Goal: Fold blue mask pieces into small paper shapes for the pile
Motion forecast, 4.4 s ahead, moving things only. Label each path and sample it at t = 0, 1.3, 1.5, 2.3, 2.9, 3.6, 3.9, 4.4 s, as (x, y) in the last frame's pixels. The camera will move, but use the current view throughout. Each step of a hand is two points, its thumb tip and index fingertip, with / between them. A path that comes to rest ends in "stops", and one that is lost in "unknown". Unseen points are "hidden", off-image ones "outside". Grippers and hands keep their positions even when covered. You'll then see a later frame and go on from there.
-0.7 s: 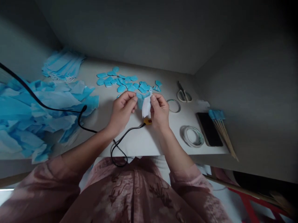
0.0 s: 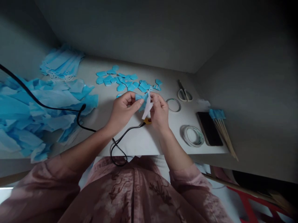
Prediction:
blue and white mask fabric piece: (145, 103) (149, 104) (149, 104) (151, 103) (143, 104) (140, 96) (138, 105) (138, 98)
left hand: (143, 101)/(137, 105) (143, 105)/(141, 98) (143, 106)/(142, 100) (146, 103)/(143, 87) (144, 102)/(145, 94) (141, 97)/(136, 79) (139, 97)/(137, 98) (133, 86)/(130, 94)
right hand: (153, 95)/(146, 95) (160, 93)/(156, 99) (159, 93)/(154, 97) (161, 91)/(157, 96) (145, 109)/(147, 95) (143, 93)/(146, 77) (139, 101)/(140, 84) (157, 85)/(151, 81)

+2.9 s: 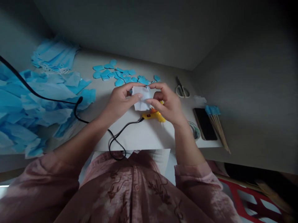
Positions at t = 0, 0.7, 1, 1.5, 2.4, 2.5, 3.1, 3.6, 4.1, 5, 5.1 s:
blue and white mask fabric piece: (142, 98) (140, 90) (138, 100) (137, 92) (141, 89) (143, 90) (137, 85) (138, 82) (140, 84) (140, 85) (141, 86)
left hand: (143, 96)/(144, 88) (140, 91)/(135, 73) (139, 91)/(137, 92) (133, 79)/(129, 88) (134, 83)/(135, 94) (140, 85)/(139, 97) (136, 85)/(133, 88) (139, 89)/(136, 92) (141, 90)/(137, 97) (142, 94)/(138, 101) (141, 95)/(137, 101)
right hand: (144, 103)/(147, 89) (143, 86)/(146, 71) (139, 95)/(140, 78) (157, 79)/(150, 75) (150, 89)/(147, 90) (148, 90)/(144, 91) (152, 83)/(147, 87) (152, 83)/(145, 96) (147, 86)/(150, 99) (148, 85)/(147, 99) (149, 85)/(147, 98)

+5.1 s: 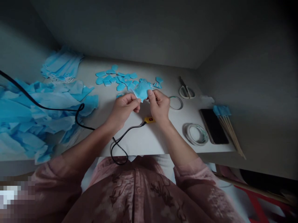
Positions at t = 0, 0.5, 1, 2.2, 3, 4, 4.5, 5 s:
blue and white mask fabric piece: (141, 90) (143, 90) (141, 91) (137, 92) (134, 91) (141, 97) (142, 97) (143, 98)
left hand: (141, 100)/(138, 106) (143, 102)/(140, 107) (140, 91)/(140, 97) (135, 89)/(134, 93) (134, 90)/(134, 95) (140, 93)/(140, 99) stops
right hand: (149, 89)/(148, 102) (159, 82)/(145, 83) (146, 92)/(146, 84) (147, 90)/(145, 87) (139, 100)/(135, 88) (145, 93)/(143, 84) (147, 91)/(145, 85) (148, 89)/(145, 98)

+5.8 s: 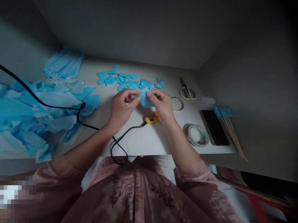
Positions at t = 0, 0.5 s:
left hand: (139, 98)/(140, 96) (138, 99)/(139, 102)

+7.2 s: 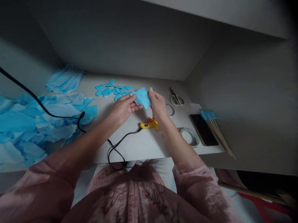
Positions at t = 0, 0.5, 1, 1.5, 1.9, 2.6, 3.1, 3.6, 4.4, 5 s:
blue and white mask fabric piece: (142, 98) (138, 101) (133, 102) (132, 98) (134, 99) (133, 100) (137, 96) (131, 95) (133, 97) (134, 99)
left hand: (137, 95)/(137, 95) (133, 98)/(132, 99) (132, 98)/(130, 99) (131, 100)/(131, 94) (133, 99)/(134, 95) (135, 104)/(132, 92) (138, 98)/(137, 96) (132, 95)/(132, 99) (135, 100)/(134, 105) (137, 102)/(137, 108)
right hand: (150, 86)/(149, 100) (141, 98)/(142, 100) (134, 108)/(131, 103) (139, 103)/(138, 100) (139, 101)/(140, 103) (138, 102)/(141, 91) (139, 102)/(139, 96) (143, 103)/(141, 90) (136, 106)/(133, 106) (137, 102)/(139, 102)

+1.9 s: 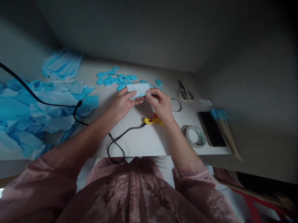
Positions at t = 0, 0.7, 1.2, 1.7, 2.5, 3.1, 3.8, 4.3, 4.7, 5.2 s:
blue and white mask fabric piece: (139, 91) (138, 91) (143, 87) (136, 86) (138, 88) (139, 90) (146, 90) (147, 99) (145, 101) (144, 101)
left hand: (139, 90)/(139, 86) (140, 96)/(137, 82) (144, 90)/(143, 87) (138, 86)/(137, 90) (140, 91)/(138, 97) (143, 94)/(141, 101) (143, 92)/(141, 96) (147, 96)/(142, 102) (144, 97)/(143, 103) (144, 96)/(143, 101)
right hand: (145, 93)/(145, 96) (143, 95)/(147, 81) (145, 95)/(145, 87) (149, 95)/(148, 80) (141, 99)/(137, 99) (143, 94)/(144, 95) (142, 96)/(143, 92) (144, 93)/(145, 93) (145, 93)/(147, 95) (147, 92)/(147, 94)

